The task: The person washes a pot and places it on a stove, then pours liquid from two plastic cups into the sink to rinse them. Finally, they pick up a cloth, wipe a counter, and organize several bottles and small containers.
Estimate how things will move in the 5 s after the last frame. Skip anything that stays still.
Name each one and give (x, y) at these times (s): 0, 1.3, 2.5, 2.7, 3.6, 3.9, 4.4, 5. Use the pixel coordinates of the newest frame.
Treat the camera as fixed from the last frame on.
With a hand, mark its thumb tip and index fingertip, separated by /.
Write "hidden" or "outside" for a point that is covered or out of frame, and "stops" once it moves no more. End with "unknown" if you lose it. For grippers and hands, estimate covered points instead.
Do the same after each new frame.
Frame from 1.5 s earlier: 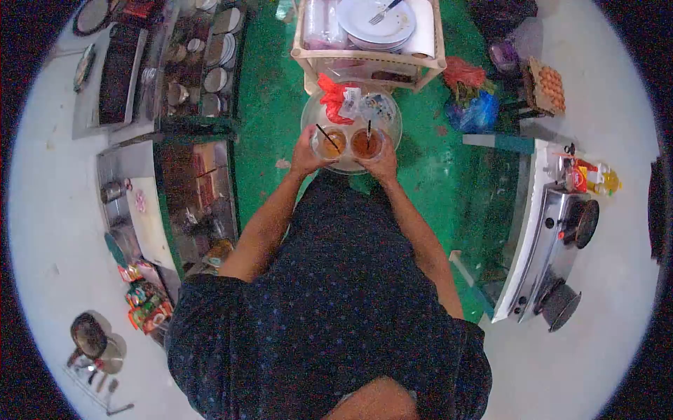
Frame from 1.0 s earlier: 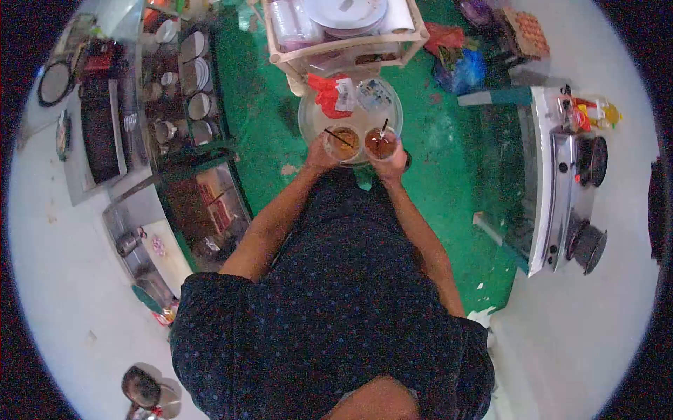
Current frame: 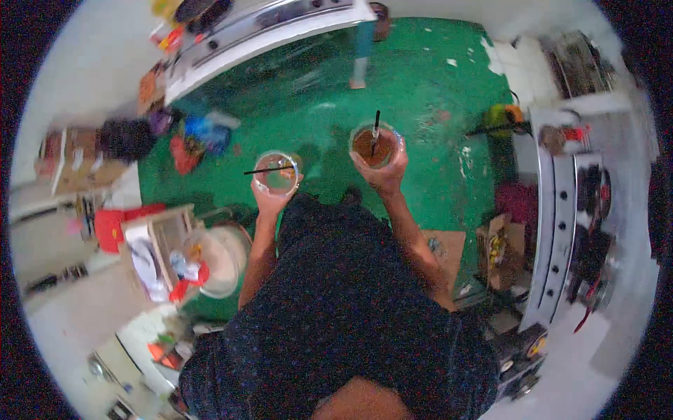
clear plastic cup with black straw: (278, 173) (486, 11) (559, 20) (570, 32) (600, 62) (604, 67) (609, 75) (611, 72)
clear plastic cup with wrapped black straw: (375, 147) (566, 30) hidden hidden (611, 86) (611, 84) (614, 89) (616, 87)
left hand: (301, 178)/(278, 159) (491, 23)/(492, 10) (562, 28)/(560, 22) (572, 39)/(570, 31) (600, 66)/(601, 63) (603, 69)/(605, 68) (609, 78)/(610, 76) (610, 73)/(613, 73)
right hand: (353, 154)/(379, 132) (550, 16)/(569, 32) unknown

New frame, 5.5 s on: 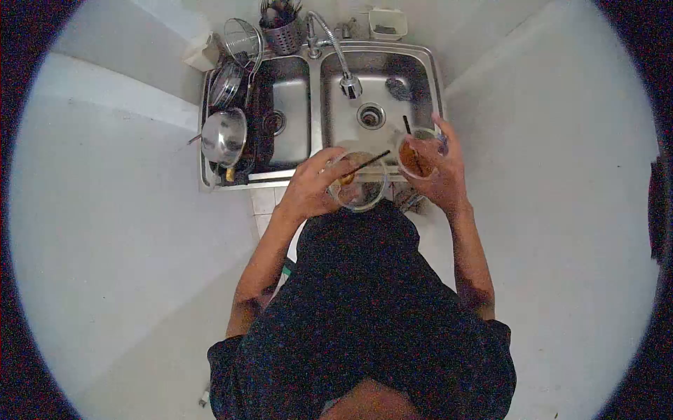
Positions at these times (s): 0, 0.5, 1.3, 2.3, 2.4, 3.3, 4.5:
clear plastic cup with black straw: (356, 180) (371, 151) (365, 160) (266, 213) (265, 213) (288, 213) (324, 143)
clear plastic cup with wrapped black straw: (421, 154) (430, 140) (424, 123) (418, 107) (416, 104) (413, 108) (413, 135)
left hand: (353, 191)/(350, 160) (393, 185)/(361, 117) (380, 187)/(353, 126) (300, 211)/(237, 205) (299, 211)/(235, 207) (311, 217)/(270, 206) (344, 153)/(294, 123)
right hand: (407, 168)/(411, 139) (419, 152)/(427, 121) (416, 126)/(425, 88) (405, 108)/(402, 104) (404, 105)/(402, 101) (401, 101)/(405, 100) (416, 138)/(414, 123)

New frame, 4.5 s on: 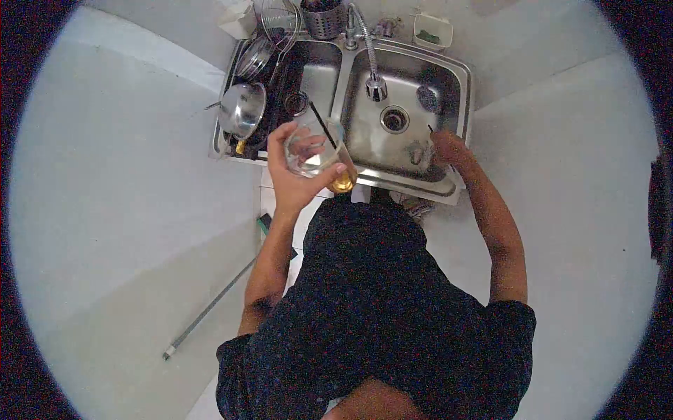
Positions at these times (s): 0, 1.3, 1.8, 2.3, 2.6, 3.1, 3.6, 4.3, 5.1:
clear plastic cup with black straw: (323, 153) (385, 140) (375, 134) (366, 134) (370, 130) (372, 138) (379, 139) (367, 133) (378, 130)
clear plastic cup with wrapped black straw: (431, 153) (428, 140) (425, 130) (433, 146) (423, 142) (421, 148) (417, 145) (407, 112) (435, 136)
left hand: (342, 168)/(296, 124) (409, 128)/(404, 133) (393, 125)/(396, 124) (373, 126)/(382, 121) (378, 119)/(380, 122) (393, 119)/(387, 122) (388, 123)/(379, 119) (378, 131)/(347, 115) (389, 141)/(363, 106)
right hand: (433, 157)/(435, 141) (434, 146)/(434, 131) (426, 135)/(424, 118) (422, 133)/(423, 122) (420, 126)/(419, 123) (424, 125)/(421, 130) (418, 131)/(422, 123) (404, 109)/(414, 91) (423, 135)/(442, 120)

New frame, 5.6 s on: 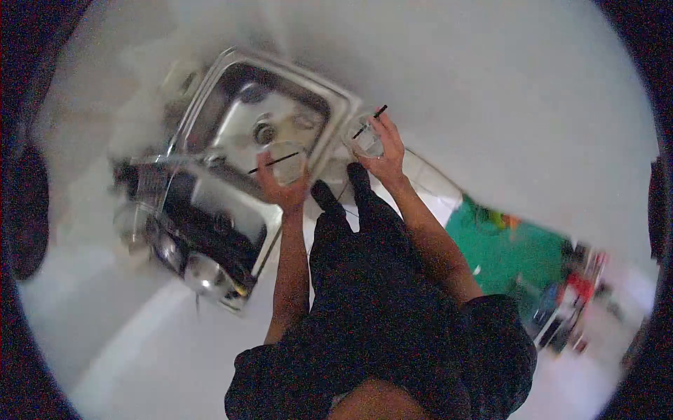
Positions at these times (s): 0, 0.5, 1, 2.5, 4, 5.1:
clear plastic cup with black straw: (286, 165) (476, 224) (522, 298) (582, 291) (599, 290) (601, 296)
clear plastic cup with wrapped black straw: (365, 138) (495, 281) (511, 332) (575, 318) (595, 307) (596, 308)
left hand: (308, 162)/(266, 153) (470, 237)/(488, 208) (515, 304)/(537, 293) (579, 294)/(588, 285) (597, 292)/(602, 287) (599, 298)/(603, 294)
right hand: (358, 144)/(372, 119) (489, 277)/(505, 283) (513, 329)/(517, 341) (575, 316)/(577, 323) (594, 305)/(595, 310) (596, 307)/(597, 311)

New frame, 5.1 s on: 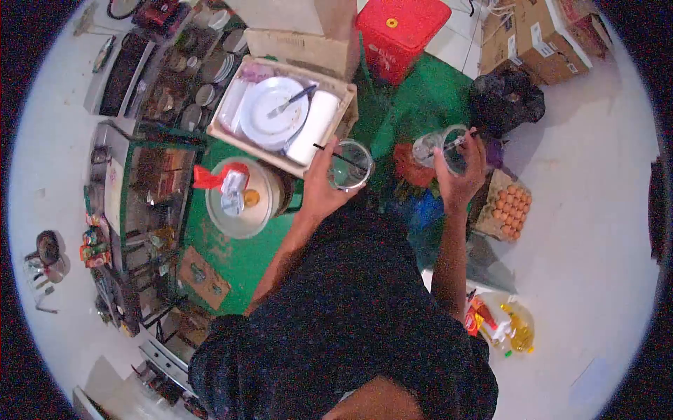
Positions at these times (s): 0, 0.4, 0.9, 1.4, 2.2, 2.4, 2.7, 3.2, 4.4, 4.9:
clear plastic cup with black straw: (348, 165) (356, 84) (388, 23) outside (544, 36) (561, 45) (564, 45) (551, 63) (522, 92) hidden
clear plastic cup with wrapped black straw: (444, 149) (461, 106) (465, 18) (493, 13) (559, 78) (568, 82) (560, 79) hidden hidden hidden
left hand: (361, 181)/(335, 134) (372, 102)/(343, 63) (402, 34)/(368, 7) (435, 7)/outside (541, 49)/(542, 26) (554, 56)/(558, 34) (560, 55)/(560, 35) (547, 70)/(551, 57) (483, 75)/(479, 73) (469, 130)/(469, 126)
right hand: (440, 150)/(467, 132) (455, 105)/(478, 93) (462, 21)/(474, 9) (491, 15)/(500, 7) (558, 75)/(571, 85) (565, 78)/(578, 88) (552, 72)/(569, 82) (542, 101)/(549, 109) (447, 159)/(444, 161) (379, 175)/(375, 179)

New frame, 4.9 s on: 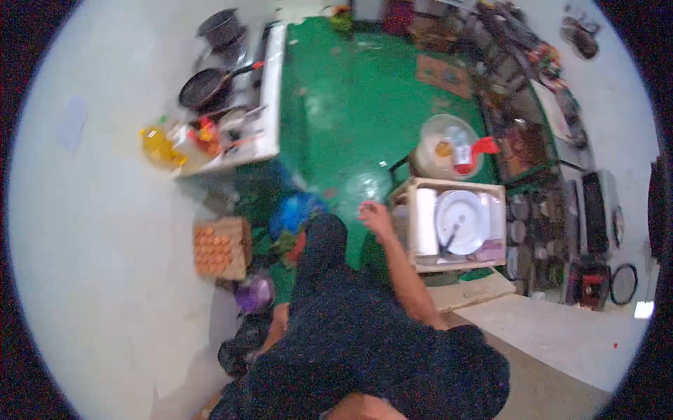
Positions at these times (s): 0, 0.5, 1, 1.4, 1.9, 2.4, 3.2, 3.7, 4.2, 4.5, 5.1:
plastic cup with blue printed seal: (451, 141) (451, 141) (451, 141) (451, 141) (458, 142) (462, 101) outside outside outside outside outside
left hand: (288, 298)/(289, 302) (316, 181)/(313, 186) (404, 97)/(409, 93) (444, 108)/(465, 112) (448, 111)/(468, 122) (445, 88)/(464, 90) (381, 2)/outside outside outside outside outside
right hand: (359, 208)/(360, 204) (387, 133)/(387, 132) (432, 122)/(437, 127) (441, 120)/(457, 146) (449, 128)/(468, 146) (456, 90)/(475, 102) outside outside outside outside outside

